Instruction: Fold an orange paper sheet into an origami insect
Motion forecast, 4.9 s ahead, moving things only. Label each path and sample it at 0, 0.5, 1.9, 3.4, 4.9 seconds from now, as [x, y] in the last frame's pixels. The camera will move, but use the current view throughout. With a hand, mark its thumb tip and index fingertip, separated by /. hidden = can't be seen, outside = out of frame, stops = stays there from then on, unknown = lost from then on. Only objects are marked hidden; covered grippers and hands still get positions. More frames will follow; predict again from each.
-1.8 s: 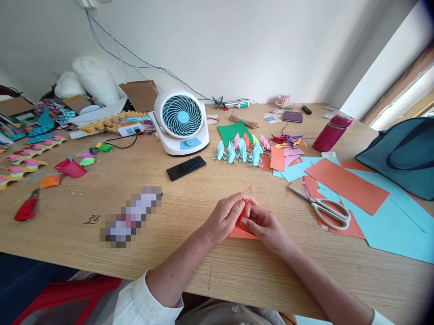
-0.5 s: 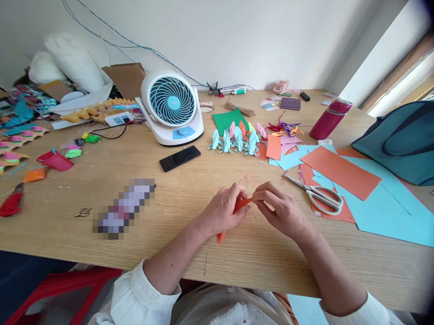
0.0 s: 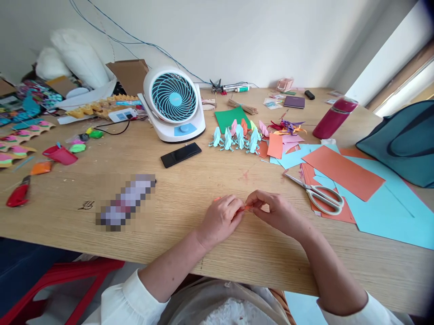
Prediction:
folded orange origami paper: [244, 208] [248, 211] [244, 204] [229, 216] [225, 228]
left hand: [240, 210]/[243, 212] [247, 211]/[251, 212] [241, 207]/[246, 207] [232, 215]/[234, 212] [226, 217]/[228, 224]
right hand: [253, 209]/[248, 208] [258, 212]/[251, 208] [252, 207]/[249, 207] [238, 208]/[237, 212] [229, 247]/[225, 249]

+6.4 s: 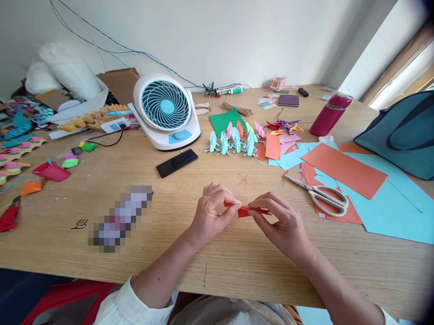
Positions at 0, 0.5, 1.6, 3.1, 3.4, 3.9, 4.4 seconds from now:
right hand: [253, 209]/[249, 211] [255, 206]/[253, 207] [255, 205]/[254, 207] [255, 205]/[255, 207] [254, 207]/[254, 207] [257, 206]/[258, 208] [251, 210]/[251, 216]

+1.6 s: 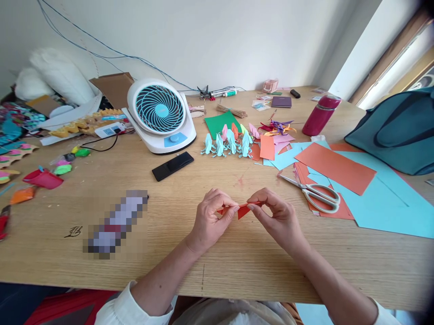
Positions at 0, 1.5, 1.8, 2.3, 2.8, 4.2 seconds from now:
right hand: [250, 205]/[250, 207] [250, 205]/[251, 207] [249, 207]/[249, 207] [252, 205]/[253, 208] [246, 210]/[247, 216] [246, 206]/[248, 213]

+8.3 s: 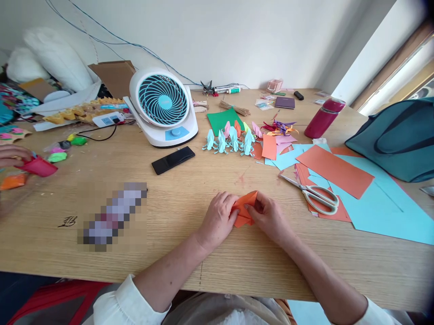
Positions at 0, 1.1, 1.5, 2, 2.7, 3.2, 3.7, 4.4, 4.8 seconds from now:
folded orange origami paper: [245, 209] [241, 214] [246, 217] [243, 215] [246, 215] [245, 224] [245, 220] [243, 219] [242, 225]
left hand: [235, 208]/[242, 205] [243, 207]/[244, 206] [253, 212]/[259, 202] [250, 207]/[258, 208] [250, 210]/[258, 214] [248, 209]/[260, 208] [254, 216]/[260, 213] [253, 215]/[259, 211] [253, 213]/[257, 214]
right hand: [249, 207]/[250, 209] [250, 204]/[248, 208] [254, 205]/[249, 206] [253, 205]/[249, 208] [254, 207]/[252, 210] [253, 206]/[254, 211] [254, 205]/[254, 208] [260, 205]/[256, 207] [261, 206]/[256, 208]

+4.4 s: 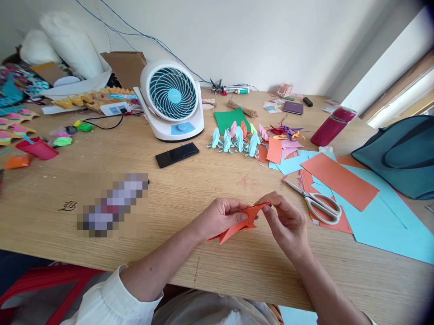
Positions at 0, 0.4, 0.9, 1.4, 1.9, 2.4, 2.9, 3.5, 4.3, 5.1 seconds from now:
folded orange origami paper: [244, 220] [243, 226] [240, 225] [239, 230] [239, 227] [241, 232] [236, 231] [233, 234] [231, 237] [231, 237]
left hand: [255, 217]/[261, 213] [255, 215]/[258, 217] [252, 212]/[255, 213] [247, 213]/[254, 213] [249, 211]/[254, 211] [256, 211]/[260, 211] [256, 210]/[257, 220] [253, 208]/[255, 218] [256, 211]/[255, 216] [250, 212]/[256, 213]
right hand: [263, 207]/[258, 209] [264, 209]/[258, 210] [263, 208]/[256, 204] [253, 207]/[252, 212] [261, 205]/[257, 206] [255, 208]/[253, 212] [255, 209]/[254, 213] [254, 211]/[253, 211] [256, 209]/[254, 215] [257, 206]/[256, 212]

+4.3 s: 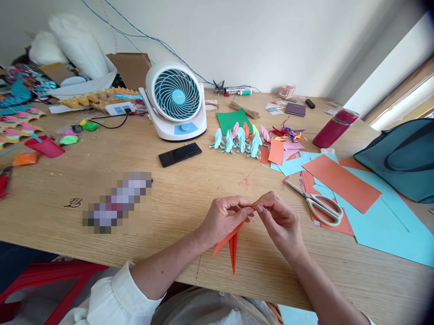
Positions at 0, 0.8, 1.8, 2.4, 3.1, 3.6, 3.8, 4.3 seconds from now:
folded orange origami paper: [233, 236] [232, 236] [245, 227] [240, 234] [244, 232] [263, 211] [256, 211] [262, 223]
left hand: [258, 210]/[257, 215] [251, 211]/[257, 213] [248, 224]/[254, 223] [241, 222]/[251, 218] [242, 223]/[239, 223] [264, 203]/[259, 205] [259, 198]/[256, 198] [256, 201]/[256, 206]
right hand: [257, 208]/[255, 214] [259, 206]/[258, 211] [254, 220]/[251, 222] [247, 235]/[240, 236] [248, 248]/[239, 250] [266, 200]/[263, 197] [260, 194]/[259, 201] [261, 196]/[259, 200]

